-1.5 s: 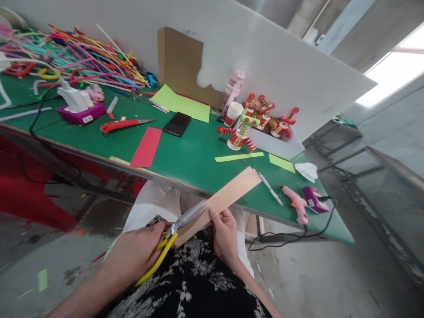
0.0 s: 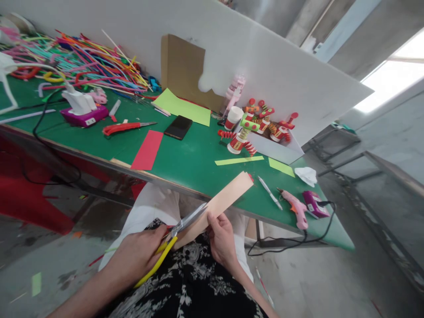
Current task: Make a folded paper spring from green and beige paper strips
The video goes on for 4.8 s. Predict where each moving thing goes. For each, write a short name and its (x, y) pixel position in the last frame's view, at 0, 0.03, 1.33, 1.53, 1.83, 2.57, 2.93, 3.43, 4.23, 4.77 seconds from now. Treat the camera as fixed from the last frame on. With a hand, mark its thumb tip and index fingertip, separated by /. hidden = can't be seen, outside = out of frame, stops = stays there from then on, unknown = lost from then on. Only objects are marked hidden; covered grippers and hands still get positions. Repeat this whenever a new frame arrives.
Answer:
scissors with yellow and red handles: (174, 233) (174, 233) (174, 233) (174, 233) (174, 233) (177, 230) (179, 228) (180, 229) (167, 211) (193, 222)
folded beige paper strip: (212, 208) (212, 208) (212, 209) (212, 209) (213, 209) (215, 208) (216, 208) (216, 208) (214, 214) (227, 227)
left hand: (161, 244)/(164, 238) (162, 244)/(164, 238) (163, 242)/(165, 238) (162, 242)/(166, 238) (163, 242)/(166, 239) (166, 241)/(169, 236) (168, 238)/(170, 234) (170, 238)/(172, 233) (162, 226)/(167, 216) (193, 233)/(191, 225)
right hand: (209, 211)/(206, 209) (209, 211)/(206, 209) (210, 212)/(208, 209) (210, 212)/(207, 210) (210, 212)/(208, 210) (211, 212)/(207, 210) (211, 212)/(208, 209) (211, 211)/(208, 209) (217, 210)/(213, 208) (240, 218)/(231, 218)

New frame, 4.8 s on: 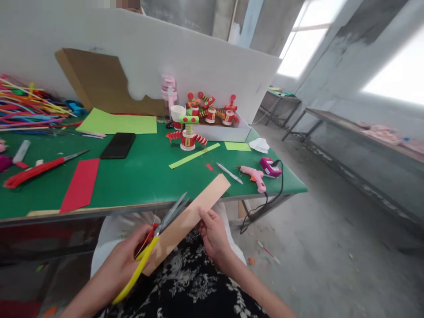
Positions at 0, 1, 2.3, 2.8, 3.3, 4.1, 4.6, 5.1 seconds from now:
scissors with yellow and red handles: (157, 232) (129, 222) (180, 229) stops
folded beige paper strip: (189, 221) (211, 205) (211, 208) stops
left hand: (157, 244)/(158, 236) (135, 242)/(140, 234) (162, 252)/(174, 233) (163, 251)/(175, 233) (163, 250)/(175, 234) (163, 251)/(174, 236) stops
right hand: (198, 207)/(193, 211) (220, 200)/(210, 202) (214, 208)/(207, 211) (213, 210)/(204, 210) stops

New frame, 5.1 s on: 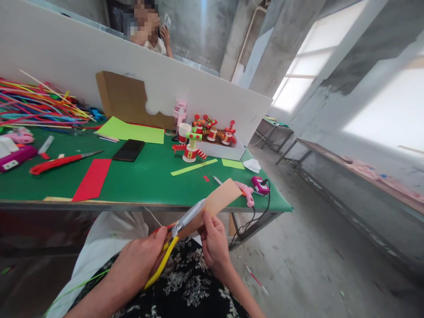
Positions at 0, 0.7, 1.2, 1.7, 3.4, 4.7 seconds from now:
folded beige paper strip: (205, 210) (203, 211) (202, 211) (200, 213) (196, 222) (192, 226)
right hand: (205, 211)/(198, 213) (199, 215)/(190, 220) (197, 214)/(190, 220) (195, 217)/(187, 225) (211, 206)/(204, 206) (207, 209)/(199, 214)

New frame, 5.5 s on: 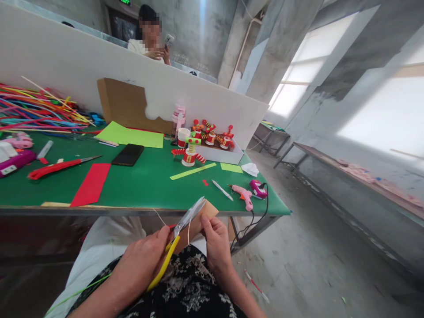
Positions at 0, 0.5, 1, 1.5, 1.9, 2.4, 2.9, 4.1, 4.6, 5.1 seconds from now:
scissors with yellow and red handles: (177, 231) (176, 233) (175, 236) (57, 185) (49, 182) (53, 178) stops
folded beige paper strip: hidden hidden (186, 231) (195, 193) (188, 192) (186, 190) (182, 192) (179, 184) stops
red utility knife: (63, 165) (63, 165) (63, 165) (63, 165) (63, 165) (63, 165) (63, 165) (63, 165) (67, 160) (71, 172)
left hand: (162, 248)/(171, 238) (158, 251)/(169, 241) (159, 252)/(162, 247) (38, 192)/(24, 202) (40, 185)/(18, 192) (153, 201)/(168, 190) (170, 211)/(172, 196) (128, 194)/(133, 182) (55, 159)/(54, 165) (63, 179)/(72, 163)

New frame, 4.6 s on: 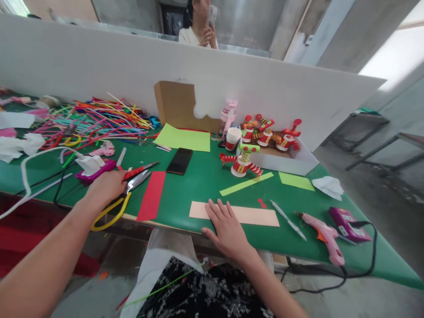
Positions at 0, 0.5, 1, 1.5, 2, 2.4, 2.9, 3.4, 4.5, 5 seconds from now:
red utility knife: (134, 172) (135, 193) (153, 217) (156, 217) (161, 221) (174, 219) (175, 215) (168, 214) (178, 218) (176, 218)
left hand: (126, 173)/(126, 176) (129, 203)/(136, 183) (140, 225)/(152, 208) (142, 226)/(155, 210) (146, 227)/(162, 214) (153, 227)/(176, 212) (159, 219)/(179, 210) (154, 218)/(175, 209) (158, 226)/(180, 213) (157, 226)/(179, 214)
right hand: (201, 227)/(204, 204) (210, 204)/(211, 189) (210, 203)/(211, 189) (209, 204)/(211, 190) (202, 213)/(194, 203) (215, 213)/(207, 210) (216, 215)/(205, 208) (212, 214)/(202, 209) (213, 214)/(201, 208) (223, 216)/(212, 209)

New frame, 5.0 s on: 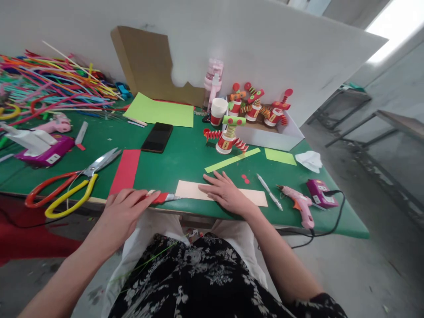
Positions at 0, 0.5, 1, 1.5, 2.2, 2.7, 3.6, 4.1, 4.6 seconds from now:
folded beige paper strip: (221, 194) (212, 197) (213, 196) (213, 196) (208, 197) (213, 196) (213, 196) (213, 196) (211, 193)
red utility knife: (155, 198) (146, 200) (157, 200) (160, 202) (161, 200) (170, 199) (179, 202) (175, 200) (182, 200)
left hand: (133, 207)/(158, 194) (125, 206)/(153, 194) (132, 210)/(158, 196) (139, 211)/(165, 196) (140, 209)/(164, 195) (146, 209)/(172, 196) (162, 208)/(184, 198) (154, 208)/(178, 196) (162, 206)/(184, 196)
right hand: (206, 193)/(194, 187) (198, 195)/(188, 188) (198, 194)/(188, 188) (199, 194)/(188, 188) (219, 198)/(207, 193) (219, 198)/(207, 193) (219, 198)/(207, 193) (212, 194)/(203, 186) (225, 199)/(215, 192)

